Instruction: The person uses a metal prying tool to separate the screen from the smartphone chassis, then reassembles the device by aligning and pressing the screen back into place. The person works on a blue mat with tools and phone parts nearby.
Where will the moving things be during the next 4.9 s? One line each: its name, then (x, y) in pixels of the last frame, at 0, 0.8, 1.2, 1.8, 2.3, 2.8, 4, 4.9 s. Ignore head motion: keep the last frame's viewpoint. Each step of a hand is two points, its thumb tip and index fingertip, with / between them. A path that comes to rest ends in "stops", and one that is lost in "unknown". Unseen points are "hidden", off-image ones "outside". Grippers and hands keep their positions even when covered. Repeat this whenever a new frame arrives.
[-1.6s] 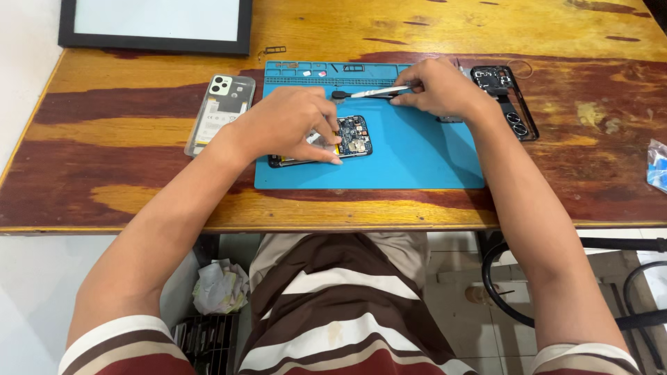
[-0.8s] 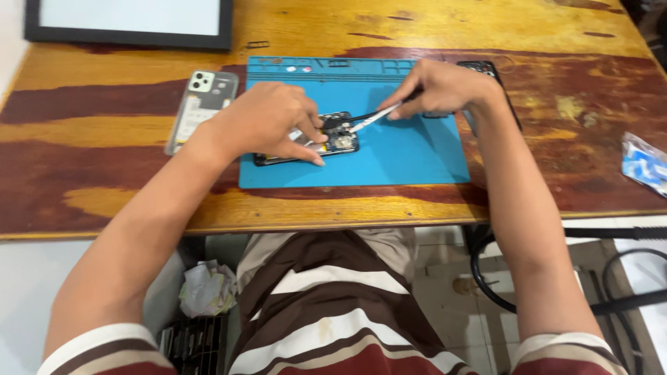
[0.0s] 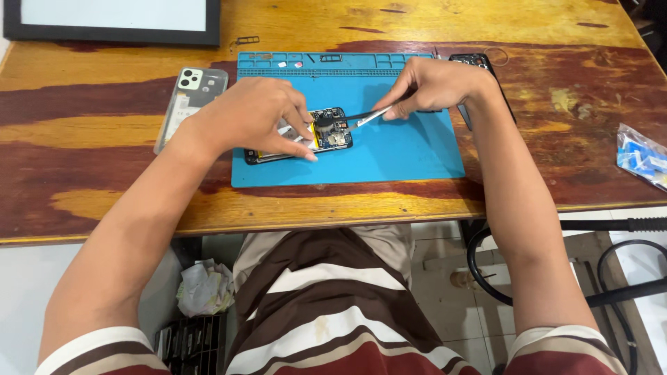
black cleaning brush: (367, 115) (365, 118) (366, 113) (373, 120) (365, 114) (377, 88) (373, 91) (372, 125)
metal prying tool: (388, 108) (377, 115) (381, 108) (386, 118) (376, 111) (387, 90) (382, 86) (392, 108)
left hand: (310, 162)/(308, 138) (310, 163)/(307, 139) (311, 163)/(305, 139) (310, 164)/(306, 141) (312, 164)/(309, 139) (316, 166)/(319, 134) (314, 166)/(325, 143) (314, 165)/(317, 155)
right hand: (389, 120)/(377, 111) (388, 123)/(373, 114) (384, 119)/(370, 110) (398, 124)/(385, 115) (388, 119)/(376, 110) (396, 98)/(387, 84) (385, 106)/(390, 81) (391, 128)/(405, 123)

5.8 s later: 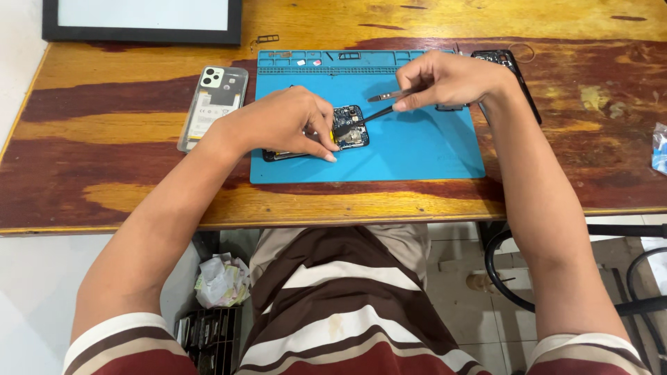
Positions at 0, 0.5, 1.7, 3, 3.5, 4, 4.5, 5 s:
black cleaning brush: (381, 112) (383, 95) (396, 79) stops
metal prying tool: (402, 93) (404, 73) (403, 69) (399, 71) (400, 73) (398, 72) (398, 70) (403, 65)
left hand: (329, 163)/(333, 151) (325, 165)/(330, 151) (335, 155)/(332, 122) (335, 158)/(335, 123) (336, 158)/(330, 128) (336, 155)/(331, 123) (339, 155)/(333, 121) (342, 150)/(330, 126)
right hand: (400, 108)/(424, 105) (401, 91)/(433, 81) (400, 75)/(408, 72) (400, 79)/(407, 74) (399, 81)/(406, 75) (400, 81)/(406, 78) (399, 79)/(405, 75) (401, 74)/(406, 68)

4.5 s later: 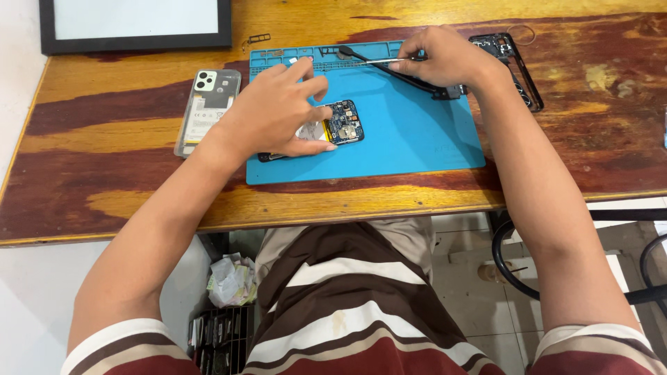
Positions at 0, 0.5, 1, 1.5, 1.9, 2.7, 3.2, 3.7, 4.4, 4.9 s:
metal prying tool: (392, 59) (397, 53) (401, 60) (399, 56) (399, 59) (402, 53) (368, 122) (358, 120) (363, 129) (355, 146)
left hand: (332, 150)/(324, 116) (335, 145)/(322, 120) (328, 151)/(321, 123) (332, 147)/(324, 116) (331, 156)/(327, 133) (334, 148)/(319, 136) (322, 158)/(328, 129) (324, 156)/(328, 129) (324, 158)/(331, 136) (324, 156)/(327, 138)
right hand: (393, 69)/(400, 64) (394, 63)/(399, 56) (400, 69)/(408, 68) (396, 65)/(405, 61) (397, 67)/(407, 63) (399, 64)/(409, 60) (362, 144)/(354, 133) (354, 132)/(345, 125) (369, 136)/(346, 128) (365, 149)/(345, 132)

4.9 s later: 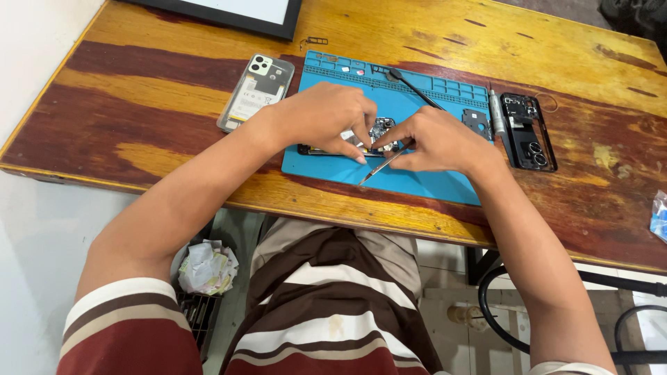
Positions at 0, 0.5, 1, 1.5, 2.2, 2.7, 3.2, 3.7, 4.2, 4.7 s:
metal prying tool: (386, 162) (391, 162) (371, 179) (381, 167) (391, 151) (390, 156) (390, 154) (408, 136) (412, 115) (413, 119)
left hand: (359, 164)/(365, 148) (361, 166)/(365, 150) (357, 161)/(360, 146) (356, 166)/(367, 149) (366, 168)/(369, 151) (362, 160)/(364, 142) (367, 165)/(368, 143) (365, 151)/(364, 128) stops
right hand: (395, 167)/(379, 147) (396, 168)/(378, 145) (383, 176)/(379, 157) (393, 169)/(375, 148) (406, 154)/(393, 141) (402, 160)/(390, 147) (405, 159)/(393, 148) (402, 155)/(405, 135) (419, 122)/(430, 116) (420, 126)/(430, 120)

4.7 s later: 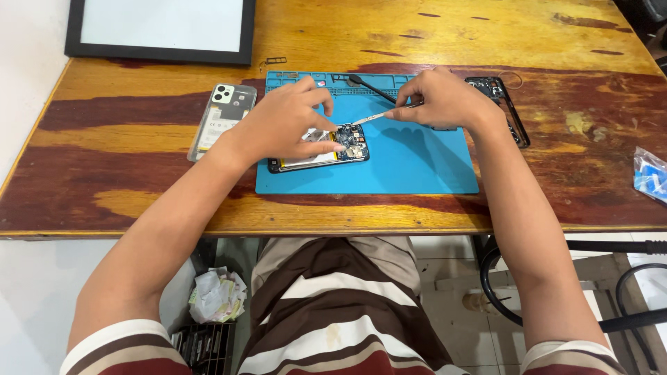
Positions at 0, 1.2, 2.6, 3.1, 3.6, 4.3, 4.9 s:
left hand: (338, 156)/(332, 133) (341, 158)/(334, 133) (340, 156)/(337, 129) (341, 158)/(338, 127) (334, 176)/(334, 131) (312, 172)/(306, 134) (301, 136)/(293, 127)
right hand: (391, 119)/(402, 112) (380, 125)/(390, 120) (389, 122)/(404, 120) stops

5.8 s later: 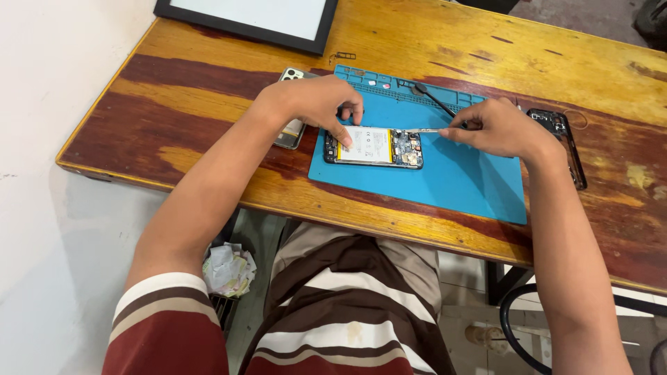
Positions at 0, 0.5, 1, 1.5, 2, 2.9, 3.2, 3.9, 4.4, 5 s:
left hand: (347, 150)/(353, 124) (347, 148)/(352, 122) (351, 109)/(344, 95) (345, 113)/(348, 101) (357, 150)/(367, 99) (378, 153)/(393, 129) (384, 167)/(399, 139) (386, 182)/(391, 155) (388, 182)/(388, 160) (392, 181)/(390, 156)
right hand: (447, 137)/(454, 131) (443, 137)/(453, 132) (450, 134)/(451, 127) (453, 127)/(453, 121) (447, 133)/(450, 126) (443, 140)/(436, 131) (441, 136)/(441, 129) (457, 123)/(457, 116) (541, 97)/(555, 95) (554, 128)/(563, 125)

